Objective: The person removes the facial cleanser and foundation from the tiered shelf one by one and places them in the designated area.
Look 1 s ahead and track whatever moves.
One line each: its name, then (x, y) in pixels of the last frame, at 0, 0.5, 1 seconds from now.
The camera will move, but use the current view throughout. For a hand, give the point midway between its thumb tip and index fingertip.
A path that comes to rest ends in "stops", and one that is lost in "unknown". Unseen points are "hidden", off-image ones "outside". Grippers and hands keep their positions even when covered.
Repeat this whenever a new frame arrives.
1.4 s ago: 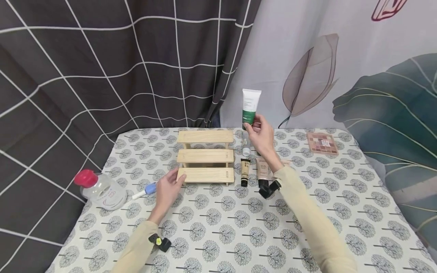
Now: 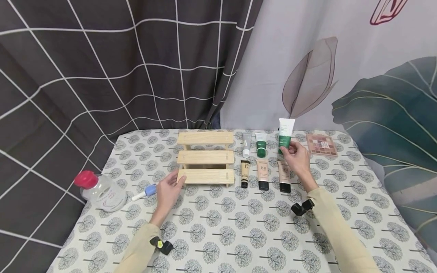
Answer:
white and green facial cleanser tube: (285, 133) (283, 141) (280, 143)

